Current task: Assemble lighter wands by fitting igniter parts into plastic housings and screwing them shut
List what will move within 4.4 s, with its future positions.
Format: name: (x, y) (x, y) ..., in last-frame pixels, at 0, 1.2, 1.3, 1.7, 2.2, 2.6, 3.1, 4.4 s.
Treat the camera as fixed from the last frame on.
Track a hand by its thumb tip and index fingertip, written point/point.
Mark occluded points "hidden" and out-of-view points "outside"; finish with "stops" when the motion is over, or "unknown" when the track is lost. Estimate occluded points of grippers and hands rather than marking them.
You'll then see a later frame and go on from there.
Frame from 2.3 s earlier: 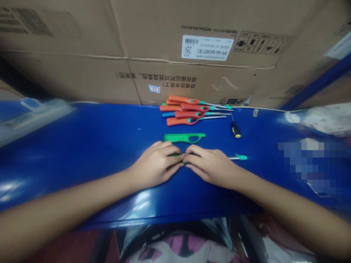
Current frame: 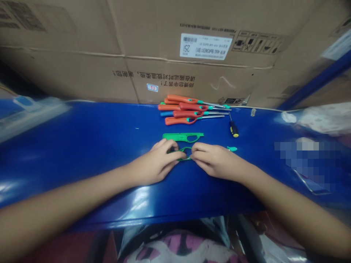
green housing cover half: (183, 137) (178, 144) (175, 137) (167, 130) (173, 140) (167, 137) (167, 137) (160, 134)
green lighter body with metal wand: (185, 156) (182, 154) (182, 154) (182, 154) (183, 154) (183, 153) (183, 152) (178, 153)
left hand: (177, 161)/(186, 159) (175, 147)/(174, 139) (172, 142)/(172, 139) (166, 135)/(167, 130) (169, 142)/(172, 132) (180, 162)/(185, 153) (177, 158)/(189, 156) (162, 125)/(170, 141)
right hand: (194, 160)/(192, 163) (199, 149)/(192, 148) (202, 153)/(193, 150) (197, 161)/(195, 163) (196, 160)/(196, 161) (195, 155)/(197, 158) (194, 153)/(193, 156) (197, 154)/(198, 156)

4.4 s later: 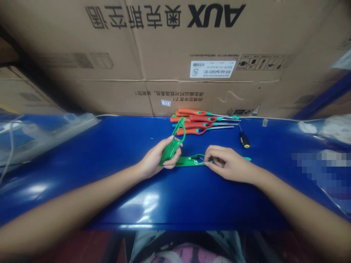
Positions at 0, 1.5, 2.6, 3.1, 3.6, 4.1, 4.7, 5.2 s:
green housing cover half: (173, 144) (182, 146) stops
green lighter body with metal wand: (189, 161) (193, 161) (198, 161) stops
small teal trigger piece: (236, 118) (236, 118) (236, 118) (236, 118) (236, 118) (232, 114) (228, 111) (208, 140)
small clear gas canister: (265, 123) (265, 123) (259, 123) (249, 126) (247, 134) stops
left hand: (176, 136)/(182, 150) (179, 146)/(179, 137) (185, 165)/(197, 163) (184, 166)/(196, 164) (185, 166)/(196, 165) (183, 167)/(196, 165) (189, 165)/(195, 158) (194, 165)/(197, 160)
right hand: (207, 164)/(208, 166) (207, 165)/(208, 166) (250, 125)/(254, 123) (254, 133)/(246, 128) (237, 117)/(240, 114) (231, 107)/(234, 103) (226, 113)/(229, 109) (205, 143)/(205, 144)

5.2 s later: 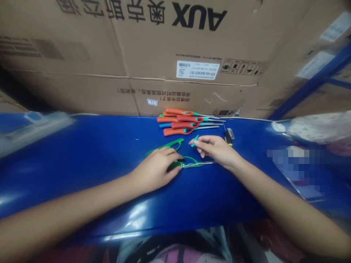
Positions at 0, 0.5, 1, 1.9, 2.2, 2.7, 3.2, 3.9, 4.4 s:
small teal trigger piece: (194, 141) (194, 151) (194, 145) (183, 162) stops
small clear gas canister: (231, 134) (231, 134) (231, 134) (231, 134) (231, 134) (231, 134) (231, 134) (228, 127) (225, 122)
right hand: (192, 144)/(191, 145) (190, 153)/(194, 149) (195, 143)/(195, 141) (190, 163)/(190, 166) (190, 164)/(190, 167) (191, 164)/(193, 170) (194, 167)/(191, 171) (221, 127)/(219, 127) (226, 128)/(227, 127)

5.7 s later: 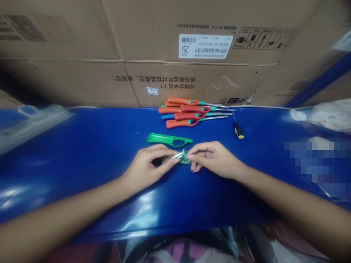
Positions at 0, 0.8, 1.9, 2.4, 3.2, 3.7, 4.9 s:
small clear gas canister: (173, 158) (172, 159) (172, 160) (172, 161) (173, 161) (172, 162) (162, 156)
left hand: (178, 161)/(180, 156) (177, 162)/(181, 155) (178, 163)/(183, 156) (179, 164)/(183, 157) (178, 164)/(182, 157) (178, 164)/(182, 158) (167, 156)/(171, 152)
right hand: (185, 158)/(185, 159) (185, 159)/(188, 160) (185, 160)/(186, 162) (185, 161)/(186, 163) (183, 162)/(187, 162) (185, 161)/(187, 164) (191, 162)/(185, 152)

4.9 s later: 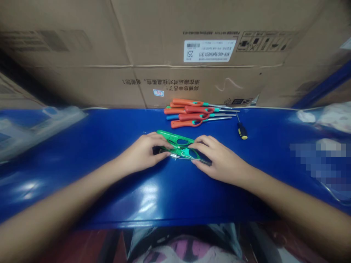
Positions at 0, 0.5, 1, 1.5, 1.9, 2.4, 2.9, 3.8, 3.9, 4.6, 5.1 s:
green housing cover half: (175, 138) (175, 138) (175, 138) (175, 138) (175, 138) (175, 138) (175, 138) (175, 138) (175, 138) (173, 139) (184, 144)
green lighter body with metal wand: (184, 154) (183, 154) (184, 155) (184, 156) (183, 157) (183, 159) (184, 162) (186, 161) stops
small teal trigger piece: (186, 153) (187, 154) (188, 154) (187, 155) (186, 155) (189, 157) (190, 160) (193, 159) (193, 159) (195, 158) (196, 158)
small clear gas canister: (167, 153) (169, 156) (170, 158) (169, 156) (168, 156) (169, 157) (171, 159) (173, 160) (173, 161) (176, 162) (177, 160)
left hand: (171, 154)/(175, 150) (173, 158)/(175, 158) (177, 161)/(179, 159) (176, 158)/(180, 156) (172, 159)/(175, 156) (175, 161)/(177, 157) (178, 162)/(179, 161) (180, 162)/(182, 161) (180, 162)/(183, 161) (182, 163)/(186, 161) (181, 161)/(183, 159)
right hand: (194, 160)/(188, 150) (197, 161)/(189, 152) (197, 160)/(189, 153) (198, 161)/(189, 154) (198, 162)/(189, 154) (197, 161)/(191, 156) (196, 161)/(191, 159) (196, 161)/(192, 156) (194, 165)/(185, 155) (190, 157)/(185, 144) (203, 146)/(196, 145)

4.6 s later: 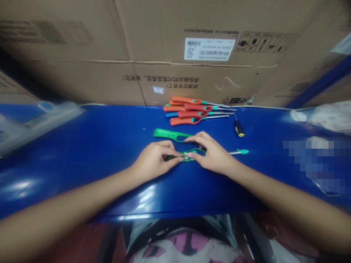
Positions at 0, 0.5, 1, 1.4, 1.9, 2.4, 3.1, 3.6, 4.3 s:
green housing cover half: (173, 135) (183, 140) (187, 141) (185, 150) (186, 155) (186, 155) (188, 156) (186, 152) (185, 148)
left hand: (182, 158)/(185, 157) (181, 156)/(183, 155) (174, 147)/(181, 132) (179, 159)/(181, 149) (179, 162)/(182, 154) (180, 163)/(181, 155) (180, 163)/(181, 154) (177, 160)/(179, 149) (178, 157)/(177, 153)
right hand: (189, 153)/(184, 141) (202, 143)/(195, 141) (201, 134)/(203, 136) (197, 157)/(192, 147) (197, 161)/(192, 151) (197, 160)/(191, 151) (197, 161)/(193, 151) (199, 157)/(194, 152) (199, 150)/(197, 149)

